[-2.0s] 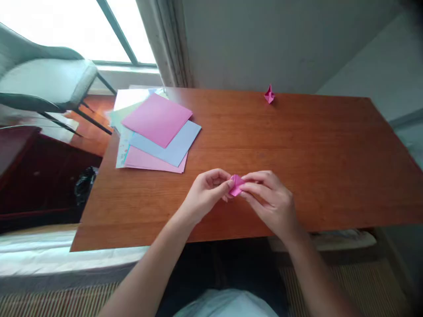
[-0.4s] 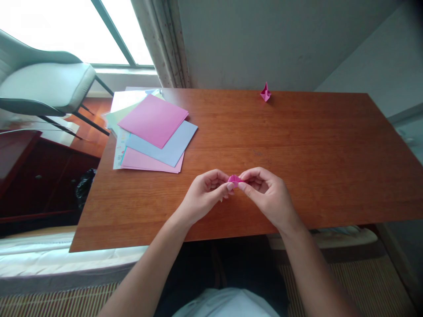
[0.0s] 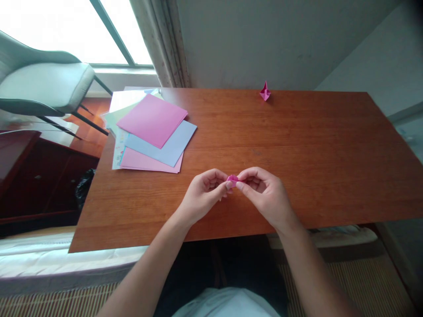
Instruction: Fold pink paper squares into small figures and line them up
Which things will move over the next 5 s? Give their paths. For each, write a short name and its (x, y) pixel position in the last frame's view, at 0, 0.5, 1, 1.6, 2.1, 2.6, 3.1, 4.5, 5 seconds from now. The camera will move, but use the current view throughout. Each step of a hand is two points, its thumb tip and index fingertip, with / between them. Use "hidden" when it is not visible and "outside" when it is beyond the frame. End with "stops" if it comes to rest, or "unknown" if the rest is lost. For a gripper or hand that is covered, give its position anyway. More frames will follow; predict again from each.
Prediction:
left hand: (237, 183)/(231, 185) (233, 178)/(231, 185) (237, 186)/(235, 187) (240, 194)/(233, 192) (232, 181)/(236, 187) (232, 180)/(232, 176) (235, 182)/(228, 174) (234, 178)/(229, 180) (235, 182)/(228, 183)
right hand: (236, 183)/(239, 182) (239, 184)/(237, 186) (239, 191)/(235, 191) (236, 190)/(237, 193) (238, 180)/(236, 183) (239, 181)/(237, 183) (235, 179)/(238, 180) (230, 180)/(227, 179) (230, 182)/(226, 179)

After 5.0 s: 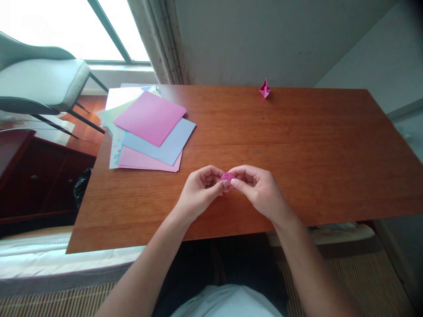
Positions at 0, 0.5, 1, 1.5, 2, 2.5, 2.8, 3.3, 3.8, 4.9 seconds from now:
pink origami boat: (227, 177) (232, 179) (232, 182) (234, 185) (237, 187) (240, 182) (238, 183) (236, 183) (244, 177) (242, 177)
left hand: (235, 180)/(228, 181) (235, 184)/(234, 186) (228, 185)/(231, 187) (231, 187)/(231, 192) (233, 189)/(236, 193) (231, 185)/(239, 183) (228, 183)/(236, 184) (228, 182)/(235, 184) (223, 177)/(223, 178) (225, 178)/(229, 177)
right hand: (230, 181)/(226, 178) (234, 182)/(234, 182) (234, 185)/(231, 184) (241, 187)/(235, 188) (243, 189)/(239, 190) (246, 184)/(241, 186) (244, 183)/(238, 184) (243, 183)/(239, 187) (262, 180)/(260, 183) (256, 181)/(254, 183)

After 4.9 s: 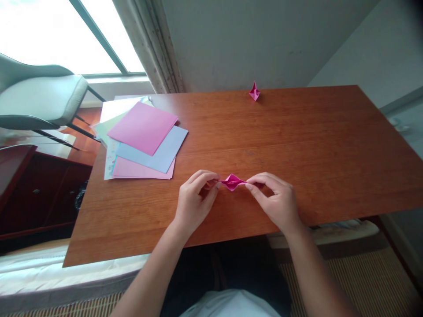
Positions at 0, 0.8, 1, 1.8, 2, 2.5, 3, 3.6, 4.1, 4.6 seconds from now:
pink origami boat: (232, 182) (231, 184) (232, 181) (273, 97) (271, 92) (266, 93) stops
left hand: (218, 183)/(222, 182) (211, 181)/(217, 180) (211, 181)/(219, 181) (215, 187)/(221, 187) (216, 187)/(223, 188) (216, 187)/(223, 189) (217, 187)/(224, 189) (226, 193)/(226, 199) stops
right hand: (249, 185)/(247, 187) (247, 186)/(245, 183) (248, 186)/(246, 188) (279, 104)/(278, 108) (277, 98)/(275, 102) (271, 101)/(271, 104) (265, 109)/(265, 115) (167, 145)/(163, 145) (156, 144)/(161, 148) (159, 148)/(166, 153)

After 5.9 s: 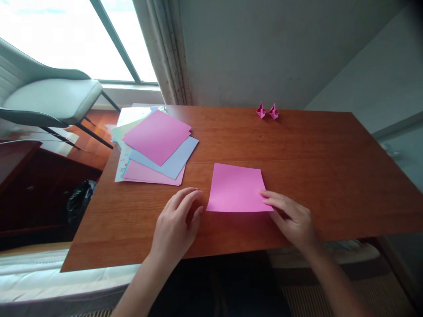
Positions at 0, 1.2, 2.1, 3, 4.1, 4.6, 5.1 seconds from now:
pink paper square: (238, 188) (235, 188) (234, 196) (233, 193) stops
left hand: (197, 206)/(201, 195) (209, 201)/(215, 202) (213, 215)/(213, 192) (258, 235)/(251, 203) (253, 230)/(250, 202) stops
right hand: (271, 207)/(262, 205) (266, 205)/(261, 204) (259, 197)/(253, 193) (265, 188)/(261, 182) (260, 190)/(256, 184) (259, 190)/(256, 183) (252, 188)/(253, 187)

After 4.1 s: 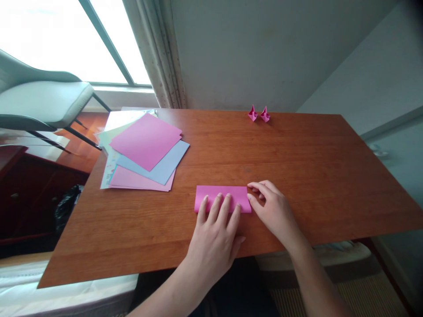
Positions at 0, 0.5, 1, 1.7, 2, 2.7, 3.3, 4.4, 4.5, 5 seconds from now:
pink paper square: (223, 198) (223, 198) (222, 198) (222, 198) (229, 201) (238, 219) (236, 215) (238, 219) stops
left hand: (244, 236)/(241, 207) (243, 236)/(241, 207) (243, 235)/(240, 207) (244, 236)/(240, 207) (214, 214)/(212, 192) (217, 212)/(212, 216) (211, 210)/(209, 210) (212, 212)/(212, 205) stops
right hand: (251, 194)/(247, 188) (250, 194)/(247, 187) (243, 193)/(244, 192) (246, 192)/(244, 194) (256, 196)/(253, 198) (265, 203)/(263, 203) (262, 200)/(261, 200) (263, 204)/(263, 202) stops

